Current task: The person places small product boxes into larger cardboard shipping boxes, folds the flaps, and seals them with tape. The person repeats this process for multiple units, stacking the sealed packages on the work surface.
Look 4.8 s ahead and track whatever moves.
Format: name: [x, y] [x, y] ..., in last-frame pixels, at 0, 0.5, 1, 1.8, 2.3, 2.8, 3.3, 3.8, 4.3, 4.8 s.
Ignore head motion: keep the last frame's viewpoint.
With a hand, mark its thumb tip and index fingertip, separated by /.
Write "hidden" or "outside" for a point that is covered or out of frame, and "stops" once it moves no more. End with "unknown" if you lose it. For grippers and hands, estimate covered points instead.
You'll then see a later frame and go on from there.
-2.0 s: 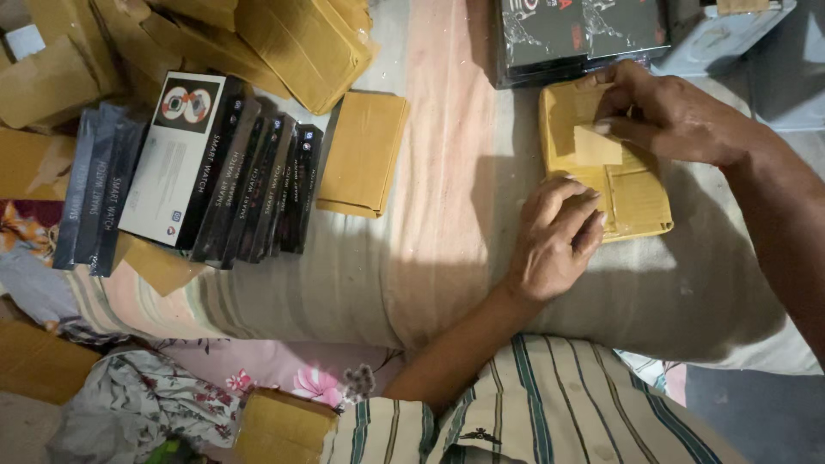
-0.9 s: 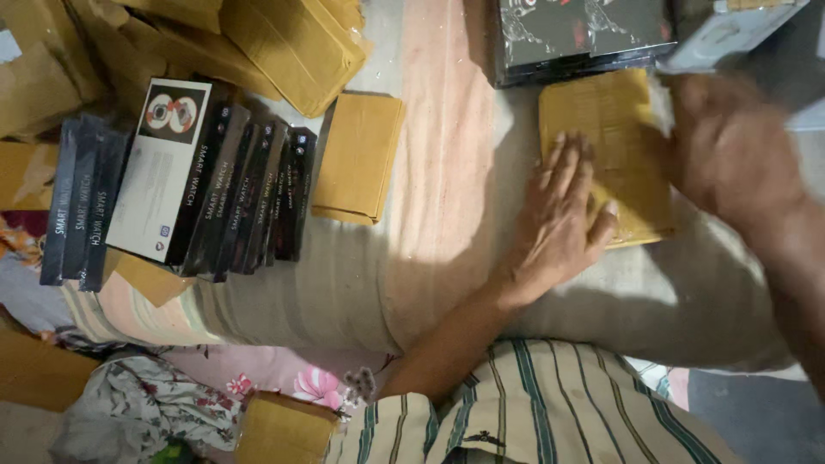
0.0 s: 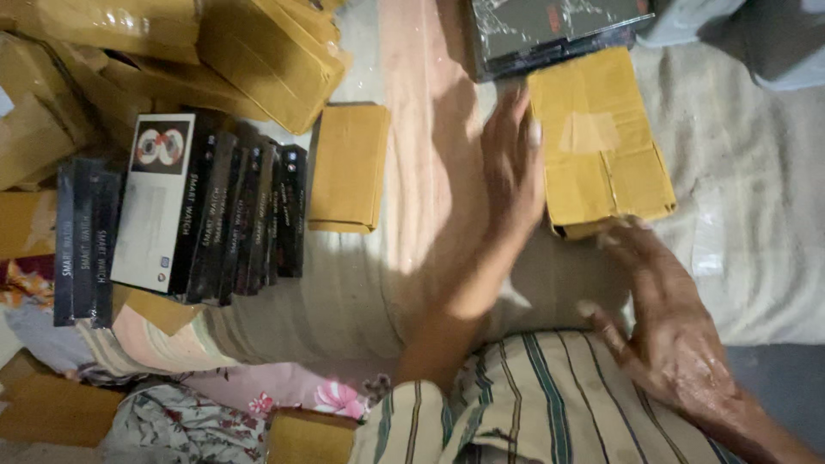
taped yellow cardboard box: [601, 142] [577, 159] [547, 151] [546, 147] [545, 148] [551, 148] [554, 144] [551, 144] [550, 137] [557, 165]
short piece of brown tape: [589, 131] [566, 175] [538, 149] [538, 158] [535, 162] [536, 159] [534, 157] [533, 155] [533, 147] hidden
left hand: [534, 128]/[519, 90] [480, 195]/[477, 181] [462, 177]/[448, 134] [490, 138]/[462, 116] [488, 119]/[469, 113] [484, 129]/[467, 112] [543, 218]/[518, 146] [517, 210]/[496, 147] [477, 149]/[441, 126] [407, 153]/[470, 140]
right hand: [576, 314]/[612, 238] [614, 173]/[671, 103] [554, 167]/[598, 84] [576, 126]/[617, 66] [565, 118]/[592, 72] [579, 108]/[609, 87] [525, 225]/[529, 138] [540, 208]/[551, 126] [607, 131]/[650, 85] [684, 104]/[626, 108]

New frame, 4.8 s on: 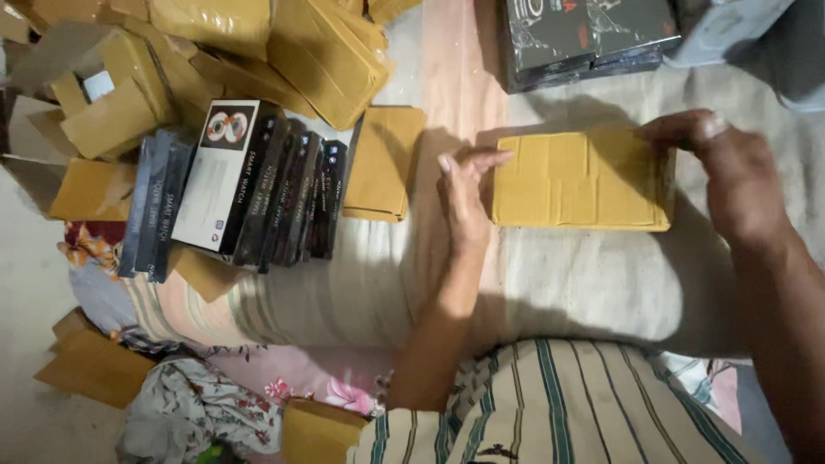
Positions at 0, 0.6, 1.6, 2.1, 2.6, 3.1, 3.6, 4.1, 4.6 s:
left hand: [443, 158]/[502, 152] [543, 151]/[537, 140] [550, 218]/[530, 165] [546, 198]/[512, 157] [542, 195]/[500, 151] [554, 148]/[522, 130] [545, 142]/[524, 133] [547, 150]/[522, 132] [541, 147]/[522, 134]
right hand: [707, 129]/[653, 131] [508, 156]/[510, 145] [563, 228]/[595, 162] [570, 209]/[619, 153] [588, 206]/[624, 144] [581, 157]/[616, 112] [594, 141]/[619, 133] [583, 150]/[621, 125] [583, 156]/[622, 120]

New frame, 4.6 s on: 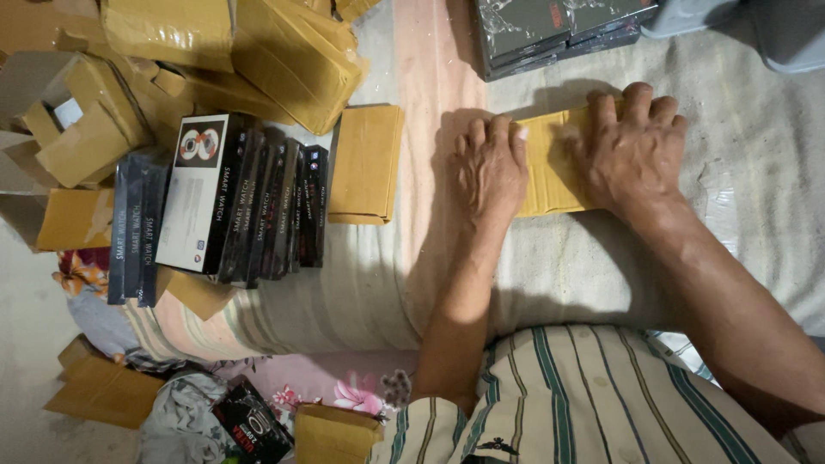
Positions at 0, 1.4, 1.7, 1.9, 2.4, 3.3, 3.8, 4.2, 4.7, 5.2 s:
taped yellow cardboard box: [565, 160] [571, 156] [572, 159] [563, 160] [568, 152] [752, 264] outside outside [799, 314] [736, 178]
left hand: [524, 133]/[505, 122] [527, 128]/[529, 118] [496, 135]/[492, 119] [526, 152]/[504, 121] [540, 213]/[530, 153] [591, 203]/[594, 182] [519, 173]/[537, 161] [525, 172]/[539, 161] [536, 177]/[547, 166] [702, 359]/[693, 358]
right hand: [568, 139]/[605, 98] [545, 138]/[549, 113] [587, 122]/[598, 106] [555, 156]/[580, 101] [539, 223]/[547, 148] [763, 244]/[761, 214] outside outside outside [770, 219]/[805, 162]

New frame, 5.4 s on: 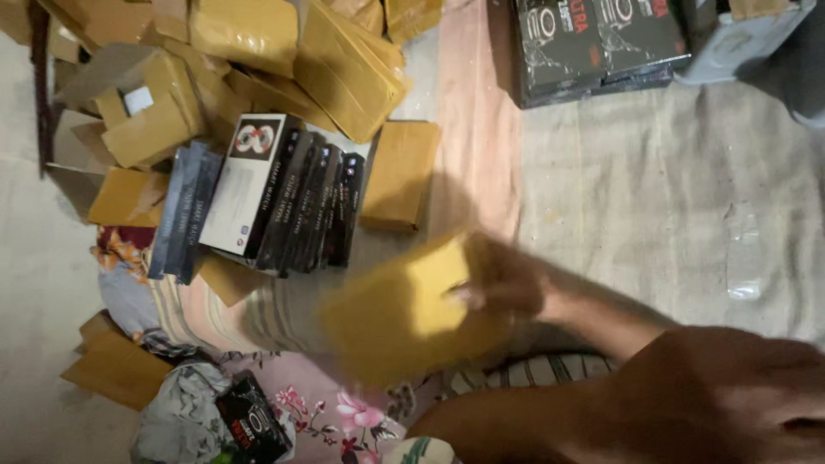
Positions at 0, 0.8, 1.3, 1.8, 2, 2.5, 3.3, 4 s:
taped yellow cardboard box: [415, 309] hidden hidden [341, 428] stops
yellow cardboard box with torn tape: hidden outside outside [562, 213] [558, 213] [561, 216] [616, 241] [647, 248]
left hand: outside outside outside [480, 223]/[486, 198] [508, 222]/[505, 202] [523, 183]/[490, 152] [504, 217]/[500, 254] [599, 286]/[601, 190]
right hand: [456, 299]/[461, 269] [627, 264]/[633, 230] [634, 256]/[644, 232] [698, 221]/[695, 211] [600, 280]/[639, 222] [586, 275]/[621, 226] [703, 179]/[722, 176] [630, 247]/[693, 178]

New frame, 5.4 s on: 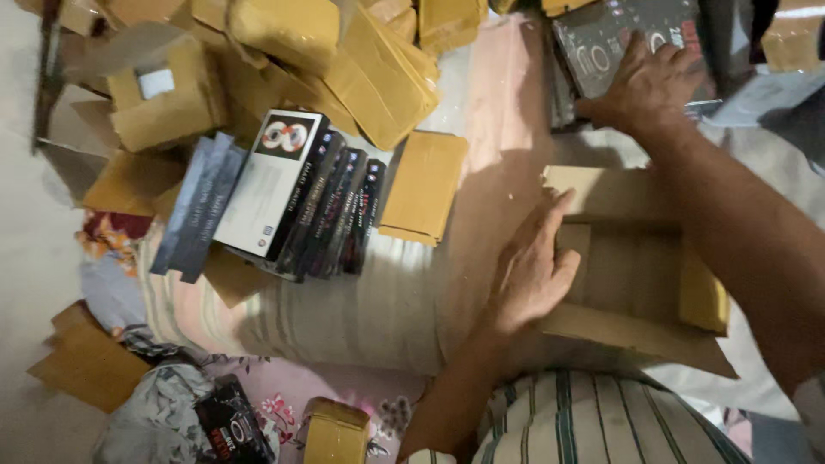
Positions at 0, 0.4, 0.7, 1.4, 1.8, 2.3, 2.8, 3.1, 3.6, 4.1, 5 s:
yellow cardboard box with torn tape: [632, 268] [634, 279] [639, 282] [644, 276] [649, 284] [665, 290] [651, 295] [653, 283] [664, 271] [648, 275] [642, 273]
black ULTRA smartwatch box: [603, 62] [682, 132] [624, 202] [632, 275] [629, 285] [688, 298] [689, 299] [685, 290] [656, 270] [648, 260] hidden
crumpled yellow cardboard box with loose flap: hidden hidden hidden hidden hidden hidden [617, 119] [617, 119] [617, 119] [617, 119] [483, 136]
left hand: [567, 250]/[566, 192] [562, 249]/[567, 190] [555, 249]/[556, 194] [532, 245]/[544, 195] [545, 245]/[536, 196] [637, 329]/[704, 251] [616, 330]/[718, 281] [635, 322]/[666, 274] [589, 314]/[581, 242] [575, 245]/[552, 208] [379, 87]/[371, 92]
right hand: [580, 112]/[647, 33] [669, 221]/[663, 124] [627, 304]/[629, 177] [678, 332]/[665, 216] [673, 333]/[638, 254] [761, 340]/outside [797, 329]/[822, 290] [817, 301]/[805, 279] [701, 381]/[700, 309] [685, 302]/[720, 258] [624, 327]/[658, 279]

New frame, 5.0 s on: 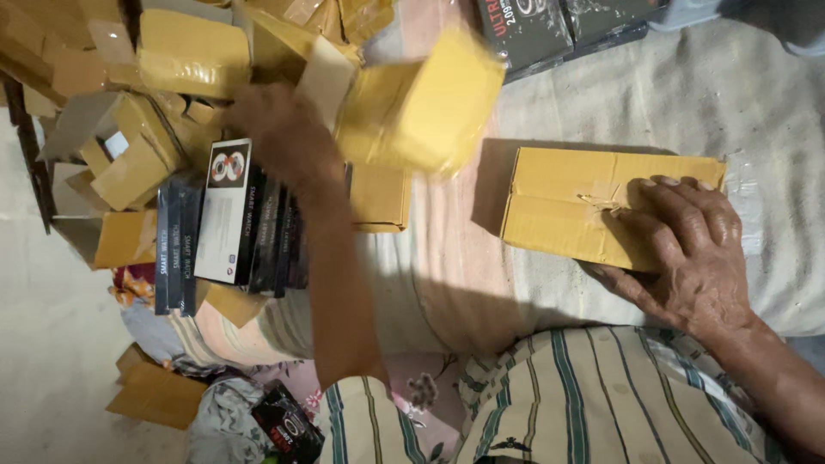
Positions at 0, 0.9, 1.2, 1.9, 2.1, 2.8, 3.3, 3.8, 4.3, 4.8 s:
yellow cardboard box with torn tape: [608, 209] [613, 162] [632, 171] [628, 202] [649, 175] [653, 169] [644, 169] [650, 174] [646, 184] [646, 184]
crumpled yellow cardboard box with loose flap: [419, 106] [357, 179] [367, 194] stops
left hand: [299, 88]/[293, 95] [418, 238]/[416, 216] [549, 199]/[515, 154] [620, 129]/[623, 107] [608, 156]/[615, 122] [643, 208]/[636, 164] [652, 205]/[604, 141] [629, 152]/[606, 96] [689, 17]/outside outside
right hand: [600, 269]/[624, 212] [610, 239]/[642, 138] [681, 219]/[730, 118] [617, 302]/[672, 209] [658, 281]/[720, 204] [721, 238]/[741, 185] [674, 259]/[714, 187] [824, 174]/[824, 136] outside outside

